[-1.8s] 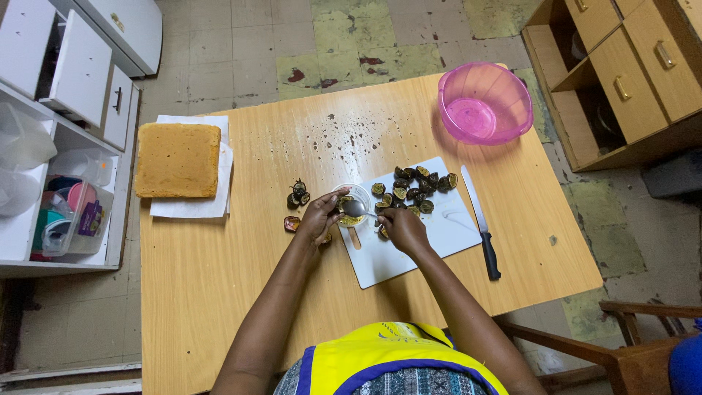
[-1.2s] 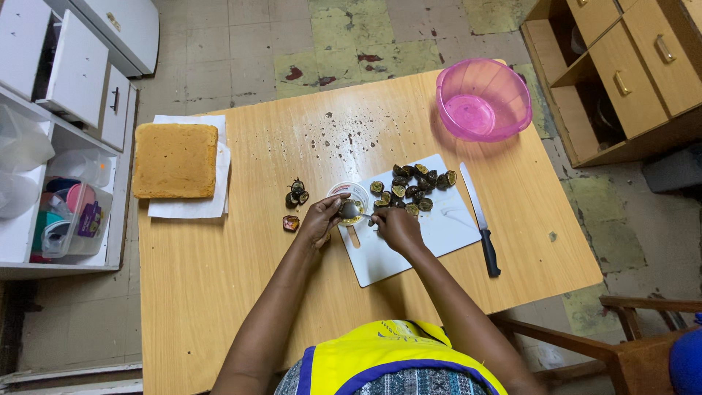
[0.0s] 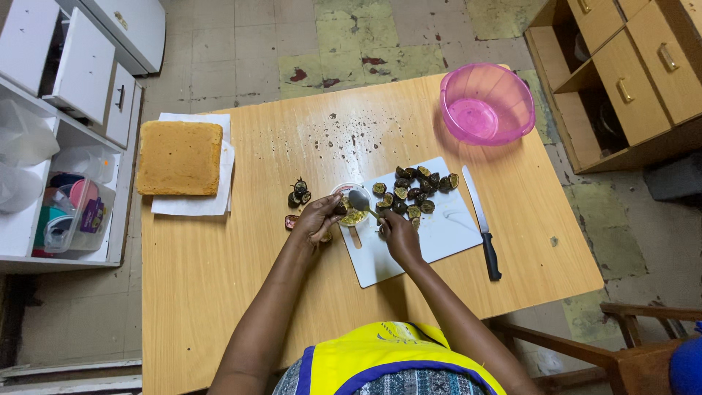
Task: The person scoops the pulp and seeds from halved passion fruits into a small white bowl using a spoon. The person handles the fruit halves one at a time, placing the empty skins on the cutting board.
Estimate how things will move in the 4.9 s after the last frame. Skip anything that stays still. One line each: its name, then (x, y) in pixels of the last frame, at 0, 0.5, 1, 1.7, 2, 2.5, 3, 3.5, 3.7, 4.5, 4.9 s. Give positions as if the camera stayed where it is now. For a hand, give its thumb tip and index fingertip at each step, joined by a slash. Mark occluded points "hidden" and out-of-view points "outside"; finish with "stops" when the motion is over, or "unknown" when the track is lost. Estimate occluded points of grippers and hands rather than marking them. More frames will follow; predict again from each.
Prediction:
dark passion fruit half: (341, 204) (357, 189) (347, 206) (353, 203) (360, 198) (335, 198) (340, 204) stops
left hand: (339, 199)/(341, 195) (353, 197)/(348, 188) (345, 211)/(350, 216) (354, 217)/(353, 218) (358, 202)/(356, 197) (341, 195)/(337, 191) (348, 212)/(352, 186) (340, 197)/(347, 188) (341, 197)/(349, 188) (337, 191)/(338, 188) (348, 193)/(342, 189)

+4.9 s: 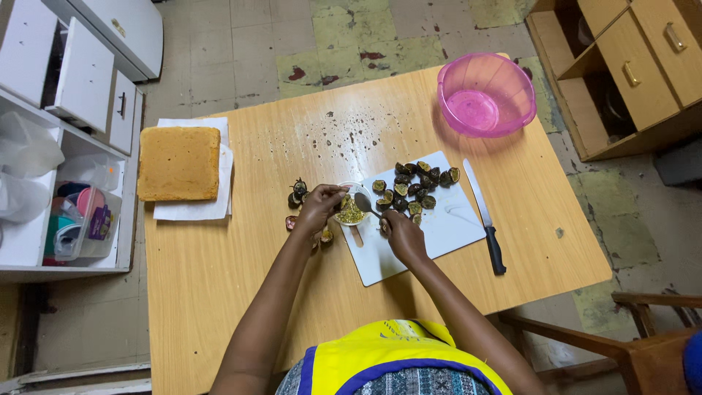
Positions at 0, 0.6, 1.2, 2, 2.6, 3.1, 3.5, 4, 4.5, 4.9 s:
metal spoon: (372, 211) (421, 237) (462, 245) (364, 216) (364, 211) (361, 218) (363, 216) stops
dark passion fruit half: (338, 203) (307, 206) (310, 215) stops
dark passion fruit half: (429, 202) (429, 202) (426, 198) (342, 205) (344, 201) (342, 199) (342, 197) (346, 199) stops
left hand: (346, 192)/(340, 188) (319, 207)/(314, 194) (427, 211)/(431, 208) (333, 199)/(341, 189) (338, 196)/(343, 186) (336, 193)/(340, 183) (335, 194)/(341, 184) (339, 195)/(347, 185) stops
right hand: (385, 221)/(383, 221) (431, 249)/(426, 250) (472, 258)/(461, 260) (378, 221)/(375, 225) (378, 214)/(375, 217) (371, 222)/(366, 232) (374, 224)/(369, 230) (374, 222)/(371, 227) stops

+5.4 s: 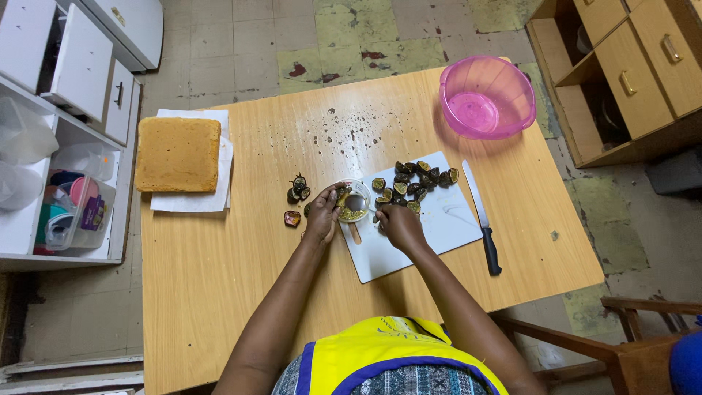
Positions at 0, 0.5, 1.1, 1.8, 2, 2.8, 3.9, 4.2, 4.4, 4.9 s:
metal spoon: (366, 208) (365, 213) (370, 207) (370, 203) (373, 204) (444, 234) (385, 213) (366, 209) stops
dark passion fruit half: (342, 197) (342, 194) (345, 195) (346, 194) (343, 194) (328, 220) hidden hidden hidden hidden
dark passion fruit half: hidden hidden hidden hidden hidden (393, 215) (358, 207) (339, 195) stops
left hand: (336, 191)/(343, 181) (333, 189)/(338, 182) (341, 190)/(341, 184) (343, 186)/(343, 182) (349, 194)/(346, 183) (372, 209)/(375, 202) (344, 202)/(354, 197) (329, 193)/(333, 186) (335, 192)/(337, 180) (335, 192)/(340, 182)
right hand: (379, 210)/(377, 220) (374, 219)/(374, 225) (377, 215)/(378, 220) (379, 212)/(377, 217) (383, 213)/(382, 216) (449, 246)/(440, 248) (395, 223)/(389, 216) (375, 216)/(372, 210) stops

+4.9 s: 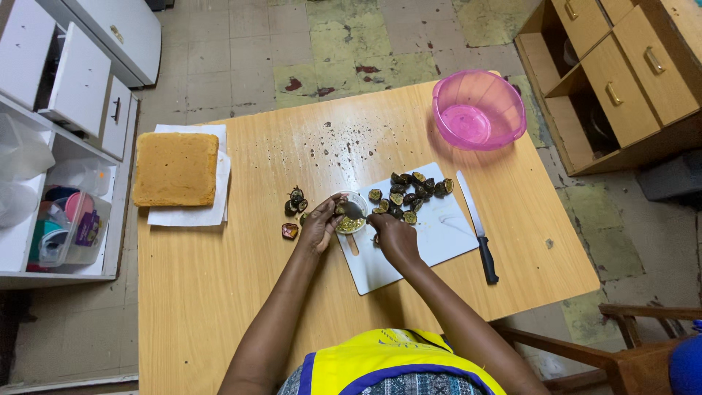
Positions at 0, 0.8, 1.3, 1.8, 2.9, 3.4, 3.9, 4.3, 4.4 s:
metal spoon: (363, 216) (364, 220) (361, 226) (367, 222) (363, 227) (370, 227) (366, 222) (370, 222) (376, 224)
left hand: (333, 203)/(338, 194) (335, 204)/(339, 196) (338, 205)/(342, 197) (335, 211)/(338, 199) (338, 214)/(344, 199) (331, 209)/(333, 195) (342, 212)/(339, 198) (343, 210)/(339, 192) (345, 219)/(342, 199)
right hand: (373, 226)/(369, 222) (372, 226)/(367, 224) (367, 230)/(362, 228) (378, 227)/(373, 221) (369, 233)/(365, 231) (378, 233)/(375, 236) (372, 229)/(370, 234) (378, 229)/(376, 233) (383, 230)/(379, 234)

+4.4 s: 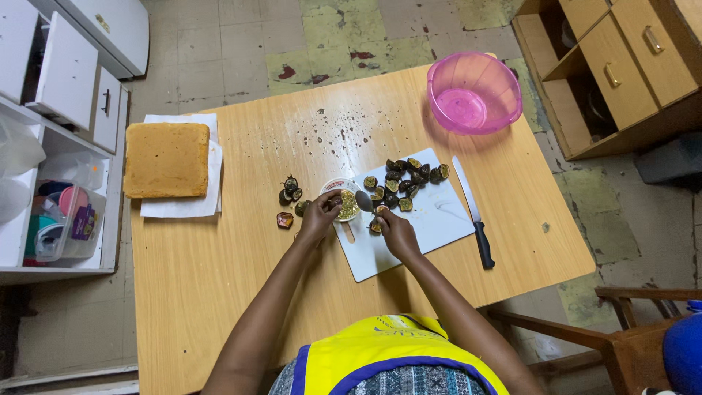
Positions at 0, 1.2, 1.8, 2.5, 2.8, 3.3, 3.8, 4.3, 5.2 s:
metal spoon: (373, 212) (434, 243) (445, 246) (352, 214) (351, 211) (354, 214) (355, 211) (358, 215) (356, 207)
dark passion fruit half: (335, 202) hidden (320, 221) stops
dark passion fruit half: (406, 204) (406, 204) (410, 202) (332, 201) (332, 199) (336, 199) (338, 199) (334, 201) (335, 195)
left hand: (342, 208)/(338, 188) (359, 207)/(362, 200) (414, 212)/(416, 205) (324, 196)/(333, 186) (324, 193)/(333, 184) (327, 195)/(336, 186) (330, 195)/(337, 187) (324, 197)/(335, 191) (330, 189)/(339, 182)
right hand: (380, 218)/(376, 222) (440, 251)/(431, 253) (452, 256)/(443, 255) (359, 217)/(354, 224) (358, 214)/(355, 223) (363, 216)/(358, 228) (361, 214)/(356, 224) (366, 215)/(362, 224) (360, 210)/(359, 216)

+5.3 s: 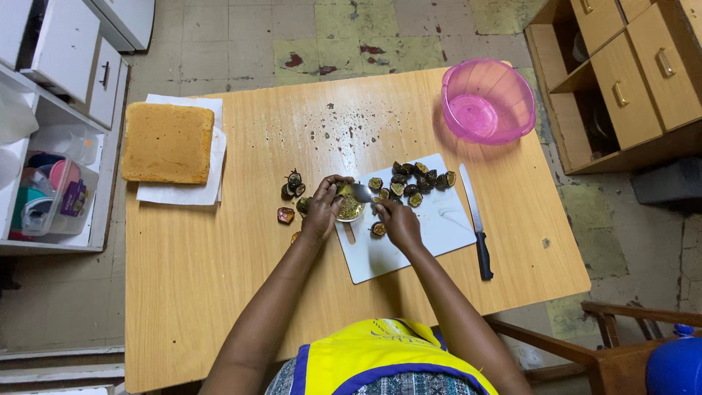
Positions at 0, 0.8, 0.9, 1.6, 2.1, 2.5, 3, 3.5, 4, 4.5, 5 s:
metal spoon: (372, 201) (369, 199) (364, 201) (391, 222) (429, 237) (449, 247) (432, 235) (357, 217) stops
dark passion fruit half: (343, 190) (338, 186) (336, 187) (325, 189) (325, 204) hidden hidden hidden hidden hidden hidden
dark passion fruit half: (415, 200) (415, 200) (415, 200) (415, 200) (415, 200) (421, 197) (394, 203) (336, 203) stops
left hand: (334, 185)/(341, 178) (327, 183)/(331, 176) (326, 183)/(329, 177) (335, 190)/(338, 181) (330, 201)/(333, 193) (416, 211)/(428, 203) (408, 205)/(399, 196) (331, 196)/(338, 184) (328, 189)/(337, 180) stops
right hand: (377, 205)/(374, 210) (377, 202)/(371, 205) (371, 205)/(367, 208) (398, 224)/(394, 232) (436, 245)/(424, 248) (452, 257)/(447, 252) (440, 245)/(431, 239) (368, 224)/(362, 223) (370, 218)/(366, 217) (365, 218)/(359, 220) (368, 219)/(362, 222)

